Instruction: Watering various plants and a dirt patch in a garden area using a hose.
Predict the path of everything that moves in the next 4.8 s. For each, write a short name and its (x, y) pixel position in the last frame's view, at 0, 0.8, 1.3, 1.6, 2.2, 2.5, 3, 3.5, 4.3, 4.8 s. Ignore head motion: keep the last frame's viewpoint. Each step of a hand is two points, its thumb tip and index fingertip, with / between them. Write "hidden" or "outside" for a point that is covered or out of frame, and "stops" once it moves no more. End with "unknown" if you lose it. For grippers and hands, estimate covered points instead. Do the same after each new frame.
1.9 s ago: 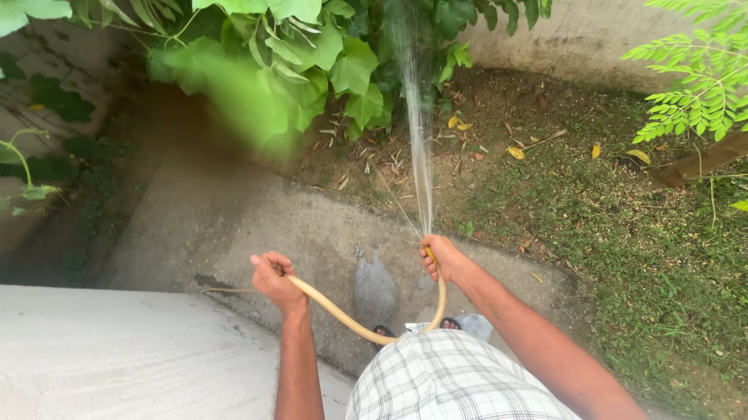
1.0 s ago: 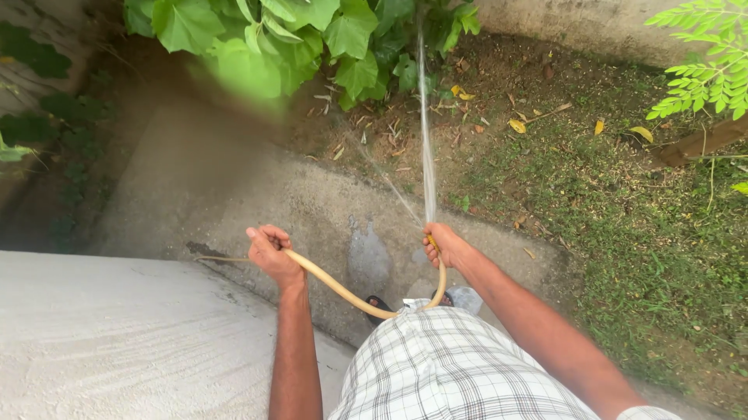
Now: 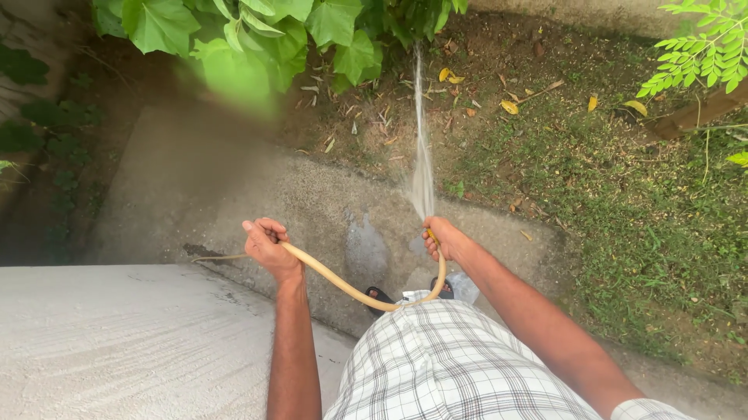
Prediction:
yellow garden hose: (372, 302) (377, 302) (384, 299) (386, 301) (390, 299) (391, 299) (395, 299) (396, 297) stops
left hand: (242, 224)/(279, 233) (252, 223)/(286, 234) (265, 218)/(297, 229) (271, 218)/(300, 231) (272, 216)/(302, 229) (271, 218)/(302, 231) (273, 221)/(302, 233) (272, 224)/(300, 236) (275, 228)/(302, 241) (278, 228)/(304, 241)
right hand: (423, 225)/(426, 235) (431, 222)/(435, 232) (439, 218)/(442, 228) (439, 222)/(443, 232) (443, 218)/(446, 227) (444, 218)/(447, 228) (447, 217)/(451, 226) (451, 213)/(455, 220) (452, 206)/(454, 215) (452, 205)/(455, 214)

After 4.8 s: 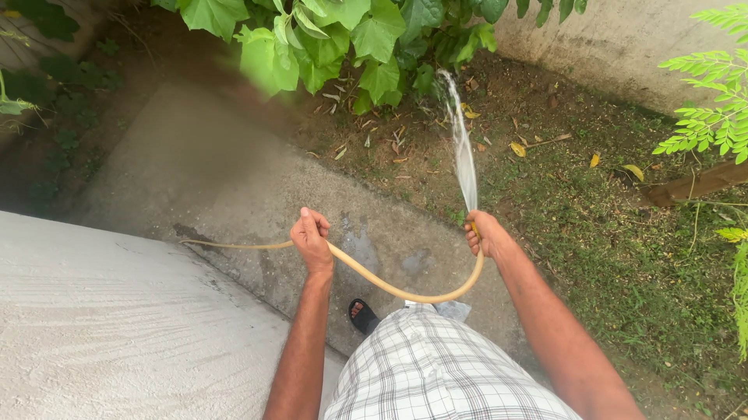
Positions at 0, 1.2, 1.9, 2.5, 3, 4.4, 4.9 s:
yellow garden hose: (407, 295) (410, 288) (383, 300) (367, 295) (365, 293) (384, 282) (384, 283)
left hand: (303, 210)/(325, 227) (301, 212)/(323, 228) (287, 216)/(312, 232) (281, 219)/(306, 232) (280, 216)/(305, 230) (272, 210)/(299, 222) (270, 213)/(297, 224)
right hand: (467, 218)/(469, 227) (473, 203)/(475, 212) (434, 215)/(438, 225) (420, 220)/(425, 229) (426, 210)/(430, 220) (426, 171)/(430, 183) (414, 166)/(418, 178)

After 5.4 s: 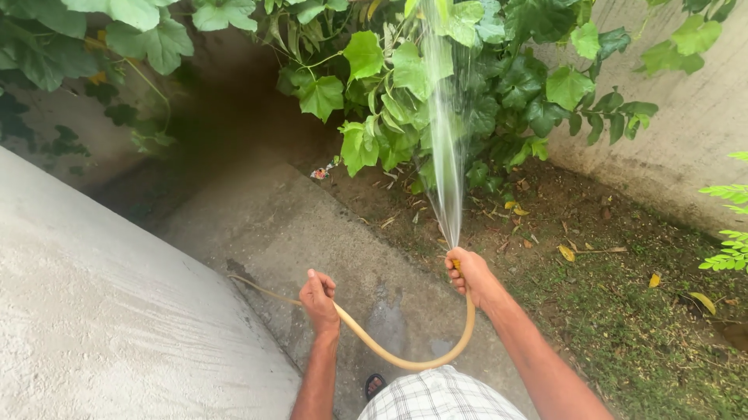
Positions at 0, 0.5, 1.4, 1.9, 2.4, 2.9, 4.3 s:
yellow garden hose: (404, 364) (386, 371) (382, 371) (381, 374) (393, 371) (405, 357) (357, 317)
right hand: (450, 255)/(452, 267) (438, 274)/(443, 285) (417, 281)/(423, 290) (420, 279)/(424, 290) (414, 263)/(420, 274) (419, 241)/(425, 252) (426, 229)/(432, 240)

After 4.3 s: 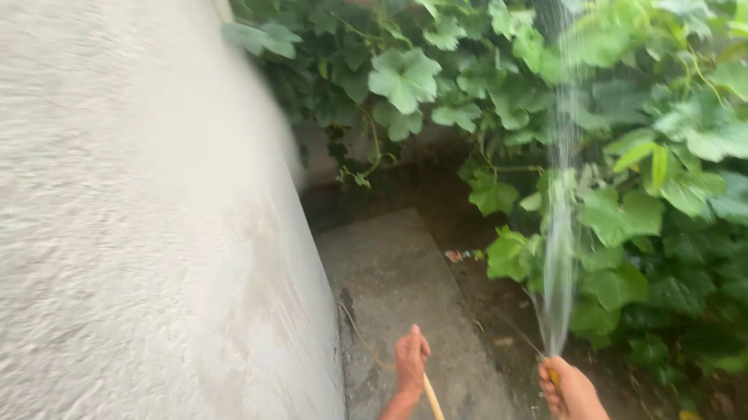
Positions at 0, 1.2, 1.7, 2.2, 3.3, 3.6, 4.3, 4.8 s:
yellow garden hose: (435, 404) outside (519, 359) (476, 380) (400, 322) (404, 346) (416, 373) (433, 395)
left hand: (414, 329)/(424, 355) (428, 358)/(433, 384) (448, 408)/outside (356, 293)/(366, 314) (369, 252)/(387, 269) (365, 257)/(385, 273) (360, 264)/(380, 279) (359, 268)/(380, 283)
right hand: (545, 365)/(548, 380) (576, 319)/(582, 332) (579, 221)/(583, 234) (558, 275)/(559, 289) (481, 319)/(486, 330) (475, 306)/(482, 317) (472, 296)/(478, 305) (450, 290)/(459, 299)

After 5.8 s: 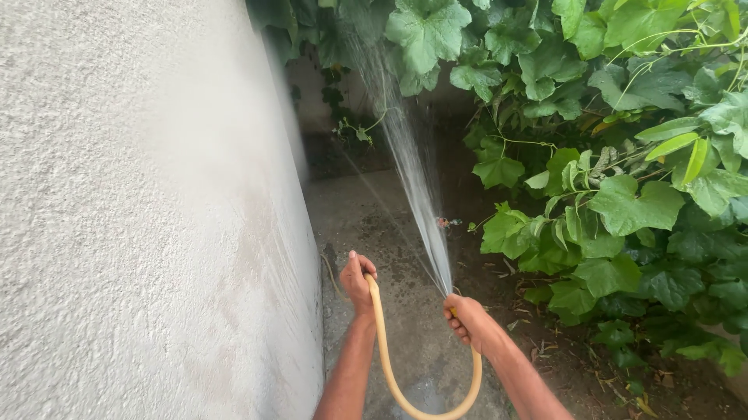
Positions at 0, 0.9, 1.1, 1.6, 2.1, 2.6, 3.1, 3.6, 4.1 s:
yellow garden hose: (421, 415) (431, 419) outside outside (440, 413) (443, 404) (442, 404) (420, 361) (436, 366)
left hand: (351, 254)/(371, 271) (353, 254)/(373, 271) (355, 253)/(375, 272) (361, 253)/(380, 270) (369, 253)/(388, 272) (372, 253)/(392, 274) (378, 250)/(396, 269) (383, 247)/(400, 266) (390, 248)/(407, 267)
right hand: (447, 305)/(452, 316) (442, 311)/(449, 322) (452, 312)/(457, 325) (452, 323)/(458, 334) (498, 309)/(498, 321) (518, 307)/(519, 319) (529, 317)/(527, 328) (542, 319)/(539, 331) (561, 317)/(561, 331)

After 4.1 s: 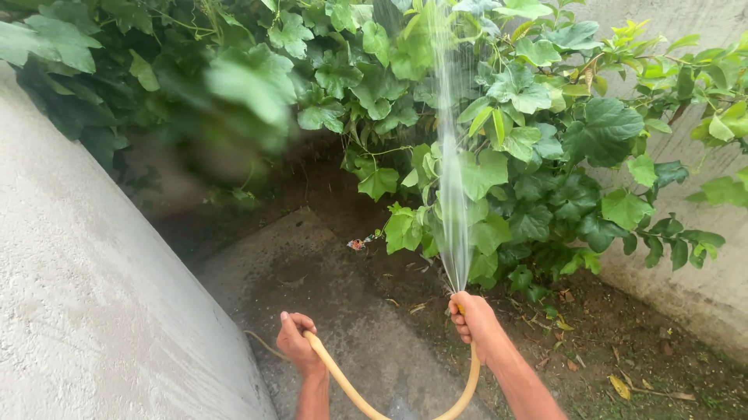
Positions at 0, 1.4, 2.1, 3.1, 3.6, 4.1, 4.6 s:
yellow garden hose: (369, 411) (428, 409) (416, 401) (426, 358) (427, 354) (405, 358) (414, 364)
left hand: (282, 317)/(308, 326) (284, 343)/(311, 355) (285, 334)/(308, 348) (290, 314)/(313, 326) (294, 310)/(318, 321) (297, 303)/(321, 313) (298, 300)/(321, 311)
right hand: (454, 299)/(458, 312) (486, 265)/(488, 278) (472, 258)/(474, 270) (469, 226)/(471, 238) (470, 226)/(473, 238) (476, 241)/(478, 252) (485, 252)/(487, 263)

